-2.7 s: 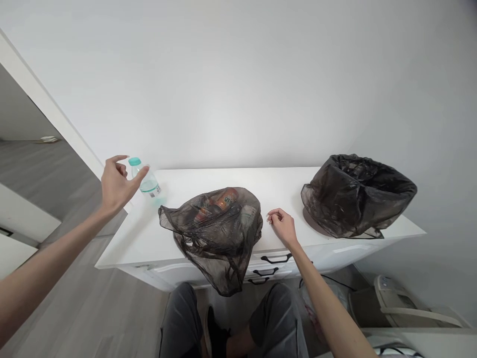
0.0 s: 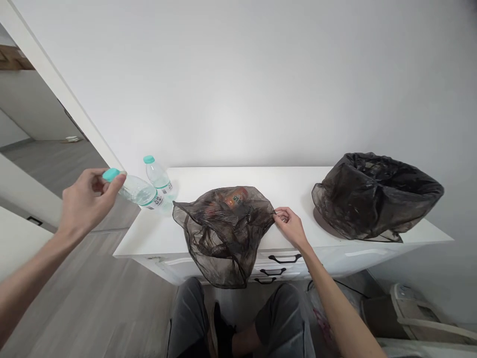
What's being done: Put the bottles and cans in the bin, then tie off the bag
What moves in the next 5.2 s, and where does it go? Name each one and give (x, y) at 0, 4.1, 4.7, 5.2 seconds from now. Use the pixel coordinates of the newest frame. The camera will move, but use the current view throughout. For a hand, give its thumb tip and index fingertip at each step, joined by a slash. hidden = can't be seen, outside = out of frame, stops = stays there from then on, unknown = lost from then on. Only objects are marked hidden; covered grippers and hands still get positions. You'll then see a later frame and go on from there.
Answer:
clear plastic bottle with teal cap: (136, 190) (148, 189) stops
orange soda can: hidden hidden (188, 242) (186, 217)
left hand: (124, 178)/(114, 178) (207, 215)/(209, 212) (179, 255)/(184, 227) unknown

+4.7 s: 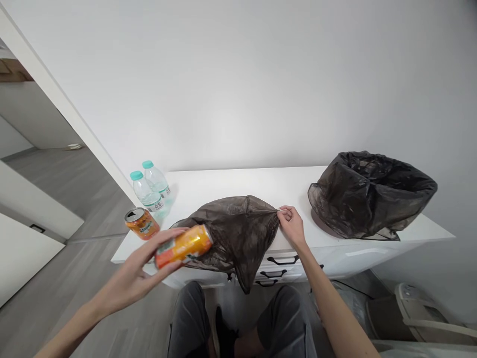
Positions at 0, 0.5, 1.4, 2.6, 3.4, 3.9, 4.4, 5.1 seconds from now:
orange soda can: (183, 247) (182, 222) (181, 192) stops
loose black plastic bag: (231, 235) (225, 238) (223, 238) (226, 237) (232, 234) (236, 226) (237, 239) (219, 233)
right hand: (278, 212)/(280, 210) (277, 213)/(279, 212) (274, 212)/(277, 212) (254, 221)/(255, 208) (284, 251)/(270, 243) (268, 240)/(270, 239) (272, 265)/(275, 260) (226, 209)/(219, 217)

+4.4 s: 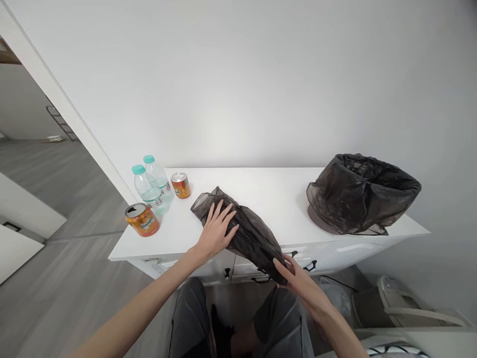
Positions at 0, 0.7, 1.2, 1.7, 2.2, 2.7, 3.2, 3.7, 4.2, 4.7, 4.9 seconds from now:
loose black plastic bag: (242, 234) (229, 228) (235, 225) (237, 228) (240, 223) (238, 226) (261, 198) (278, 189) stops
left hand: (236, 225)/(238, 211) (220, 238)/(227, 232) (228, 251)/(229, 243) (231, 231)/(238, 215) (240, 235)/(245, 220) (218, 232)/(220, 215) (209, 228)/(203, 211) (211, 229)/(206, 213) (210, 229)/(204, 215) (204, 229)/(201, 217) (204, 229)/(202, 218)
right hand: (276, 259)/(277, 255) (230, 205)/(223, 213) (228, 251)/(223, 227) (243, 226)/(243, 216) (232, 225)/(234, 215) (226, 240)/(231, 222) (251, 202)/(255, 194) (272, 192)/(277, 183) (262, 211)/(273, 197) (260, 221)/(268, 209) (260, 221)/(267, 209)

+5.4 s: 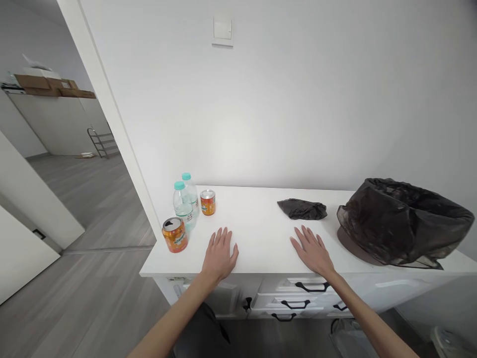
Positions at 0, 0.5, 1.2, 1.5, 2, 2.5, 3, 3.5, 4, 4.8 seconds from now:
small brown waste bin: (399, 226) (399, 226) (399, 226) (399, 226) (399, 226) (367, 222) (340, 218) (266, 214) (259, 221) (262, 220)
black bin liner bag: (404, 222) (404, 222) (404, 222) (404, 222) (404, 222) (369, 218) (340, 214) (266, 211) (259, 218) (262, 219)
left hand: (234, 246)/(232, 233) (234, 245)/(232, 231) (234, 243)/(234, 230) (234, 243)/(234, 230) (233, 244)/(234, 231) (232, 244)/(233, 232) (231, 244)/(233, 232) (231, 247)/(232, 234) (219, 251)/(227, 244) unknown

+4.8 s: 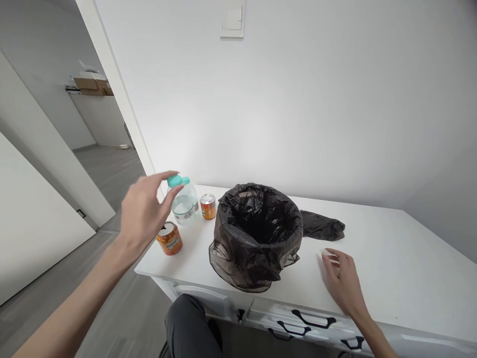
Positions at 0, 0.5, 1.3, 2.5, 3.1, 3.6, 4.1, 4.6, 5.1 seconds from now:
clear plastic bottle with teal cap: (191, 196) (191, 196) (191, 196) (266, 204) (258, 238) stops
orange soda can: (208, 207) (208, 207) (208, 207) (208, 207) (208, 207) (208, 199) (248, 192) (265, 219) (265, 219)

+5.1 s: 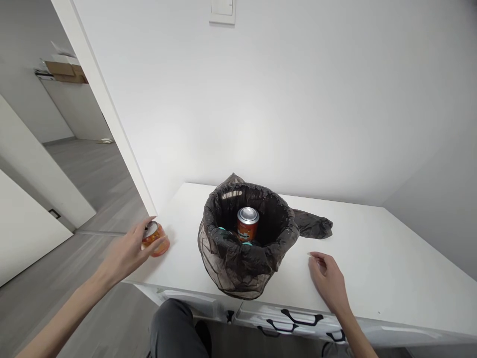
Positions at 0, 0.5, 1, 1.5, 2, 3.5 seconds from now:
orange soda can with open top: (156, 240) (218, 189) (240, 217) (234, 217) stops
left hand: (163, 236)/(155, 219) (236, 198)/(221, 166) (254, 216)/(246, 186) (185, 209)/(182, 202) (185, 238)/(181, 225) (206, 196)/(218, 212)
right hand: (312, 258)/(311, 256) (313, 258)/(312, 256) (313, 259)/(312, 256) (313, 259)/(312, 256) (313, 259)/(311, 257) (294, 225)/(286, 236)

